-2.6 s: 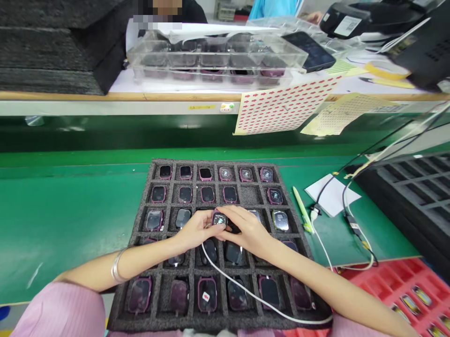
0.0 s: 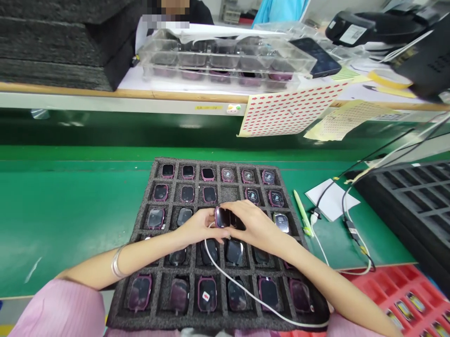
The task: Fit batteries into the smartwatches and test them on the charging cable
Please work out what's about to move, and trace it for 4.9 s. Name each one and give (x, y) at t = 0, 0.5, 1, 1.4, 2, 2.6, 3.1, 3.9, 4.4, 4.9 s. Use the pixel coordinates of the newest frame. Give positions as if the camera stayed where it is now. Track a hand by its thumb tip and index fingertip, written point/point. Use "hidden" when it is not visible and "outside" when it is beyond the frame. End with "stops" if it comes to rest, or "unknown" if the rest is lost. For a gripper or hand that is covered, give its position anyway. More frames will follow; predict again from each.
white charging cable with black dock: (217, 222) (217, 223) (217, 223) (218, 223) (204, 213) (203, 214) (199, 218) (201, 226) (202, 221) (198, 221)
purple smartwatch body: (222, 217) (220, 218) (221, 219) (220, 219) (232, 194) stops
purple smartwatch body: (210, 194) (210, 194) (210, 194) (210, 194) (210, 194) (210, 194) (203, 213) (202, 222) (205, 217) (201, 217)
left hand: (235, 235)/(231, 223) (231, 222)/(228, 220) (232, 223)/(228, 223) (231, 224)/(227, 223) (212, 224)/(210, 219) (211, 226)/(210, 218) (211, 230)/(210, 217) (210, 229)/(207, 229) (211, 224)/(209, 224) (209, 223)/(207, 222)
right hand: (225, 227)/(219, 210) (221, 226)/(217, 210) (221, 229)/(218, 209) (223, 229)/(218, 210) (220, 201)/(217, 189) (212, 202)/(208, 190) (206, 222)/(201, 208) (203, 234)/(199, 214) (205, 231)/(199, 211) (203, 229)/(196, 208)

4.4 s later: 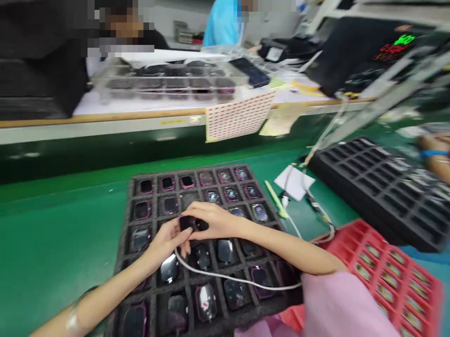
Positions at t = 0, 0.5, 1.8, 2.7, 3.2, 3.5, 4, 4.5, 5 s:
purple smartwatch body: (188, 224) (182, 224) (178, 221) (179, 227) (179, 218) (187, 224) (192, 225) (193, 229) (194, 230)
left hand: (194, 229)/(193, 229) (191, 228)/(190, 228) (182, 225)/(189, 231) (182, 230)/(189, 238) (184, 219)/(190, 225) (190, 222)/(196, 226) (195, 224)/(199, 228) (196, 231)/(197, 235) (196, 231)/(198, 235)
right hand: (190, 237)/(181, 219) (187, 235)/(177, 217) (186, 220)/(175, 211) (187, 229)/(178, 215) (186, 216)/(178, 206) (193, 219)/(184, 208) (197, 221)/(188, 211) (197, 229)/(189, 217) (198, 230)/(188, 217)

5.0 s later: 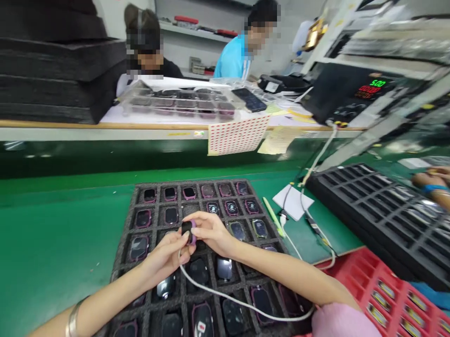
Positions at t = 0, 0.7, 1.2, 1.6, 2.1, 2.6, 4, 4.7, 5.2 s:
white charging cable with black dock: (186, 235) (182, 233) (182, 233) (180, 232) (178, 232) (173, 226) (163, 233) (161, 239) (161, 243)
purple smartwatch body: (188, 231) (184, 229) (184, 229) (182, 226) (179, 227) (175, 220) (99, 224) stops
purple smartwatch body: (171, 215) (171, 215) (171, 215) (171, 215) (171, 215) (171, 215) (169, 211) (168, 232) (166, 237)
left hand: (190, 235)/(192, 240) (186, 231)/(191, 240) (185, 231)/(190, 241) (186, 232)/(189, 238) (186, 230)/(187, 239) (178, 224)/(181, 230) (170, 245)/(173, 241) (170, 238)/(171, 237) (168, 239)/(170, 239)
right hand: (192, 232)/(185, 220) (188, 230)/(181, 218) (188, 228)/(181, 217) (186, 231)/(178, 216) (184, 237)/(178, 216) (177, 231)/(168, 216) (167, 220)/(170, 210) (167, 242)/(157, 227) (166, 244)/(153, 228)

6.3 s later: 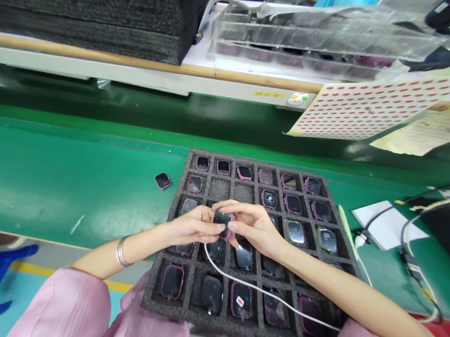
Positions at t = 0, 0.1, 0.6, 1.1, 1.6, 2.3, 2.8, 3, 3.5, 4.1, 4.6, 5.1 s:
white charging cable with black dock: (219, 227) (219, 228) (220, 222) (219, 216) (220, 221) (218, 224) (219, 226) (221, 226) (222, 221) (220, 220) (219, 216) (216, 210)
purple smartwatch body: (224, 223) (224, 226) (225, 219) (223, 212) (225, 217) (222, 220) (225, 226) (227, 227) (226, 219) (224, 216) (223, 212) (218, 206)
right hand: (230, 224)/(222, 211) (231, 231)/(223, 215) (232, 221)/(222, 204) (227, 212)/(221, 197) (228, 222)/(216, 201) (228, 224)/(217, 207) (231, 234)/(217, 209) (232, 234)/(219, 209) (231, 223)/(219, 206) (227, 220)/(218, 204) (226, 215)/(215, 198) (220, 217)/(216, 195)

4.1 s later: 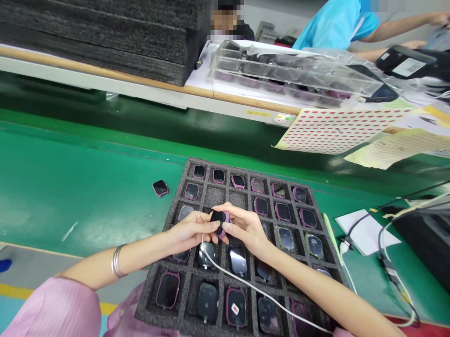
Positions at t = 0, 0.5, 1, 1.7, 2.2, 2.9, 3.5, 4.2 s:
white charging cable with black dock: (216, 225) (215, 221) (212, 216) (211, 217) (208, 216) (194, 228) (191, 221) (189, 232)
purple smartwatch body: (219, 221) (219, 218) (214, 211) (214, 212) (200, 195) (134, 205) stops
purple smartwatch body: (192, 191) (192, 191) (192, 191) (192, 191) (192, 191) (188, 188) (199, 206) (194, 226)
left hand: (220, 225)/(220, 234) (220, 221)/(222, 227) (219, 213)/(216, 223) (218, 214)/(216, 225) (218, 215)/(220, 219) (193, 223)/(203, 241) (199, 238)/(201, 220) (201, 230)/(199, 225)
right hand: (223, 224)/(214, 209) (222, 220)/(211, 204) (216, 223)/(212, 201) (215, 224)/(210, 205) (195, 204)/(190, 188) (172, 188)/(175, 183) (194, 214)/(188, 199) (195, 236)/(183, 219)

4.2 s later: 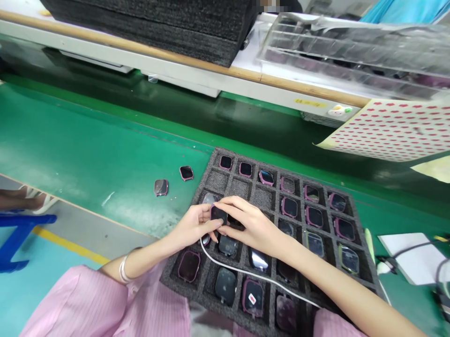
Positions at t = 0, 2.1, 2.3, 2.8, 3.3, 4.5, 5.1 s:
white charging cable with black dock: (217, 220) hidden (214, 226) (211, 228) (211, 231) (211, 226) (226, 232)
purple smartwatch body: (219, 216) hidden (215, 178) stops
purple smartwatch body with film tab: (209, 199) (214, 204) (222, 218) (214, 222) (213, 227) (221, 205) (208, 201)
right hand: (222, 225)/(211, 207) (213, 216)/(219, 202) (224, 229)/(224, 211) (218, 233)/(210, 215) (217, 236)/(212, 218) (219, 217)/(218, 200) (237, 222)/(240, 211)

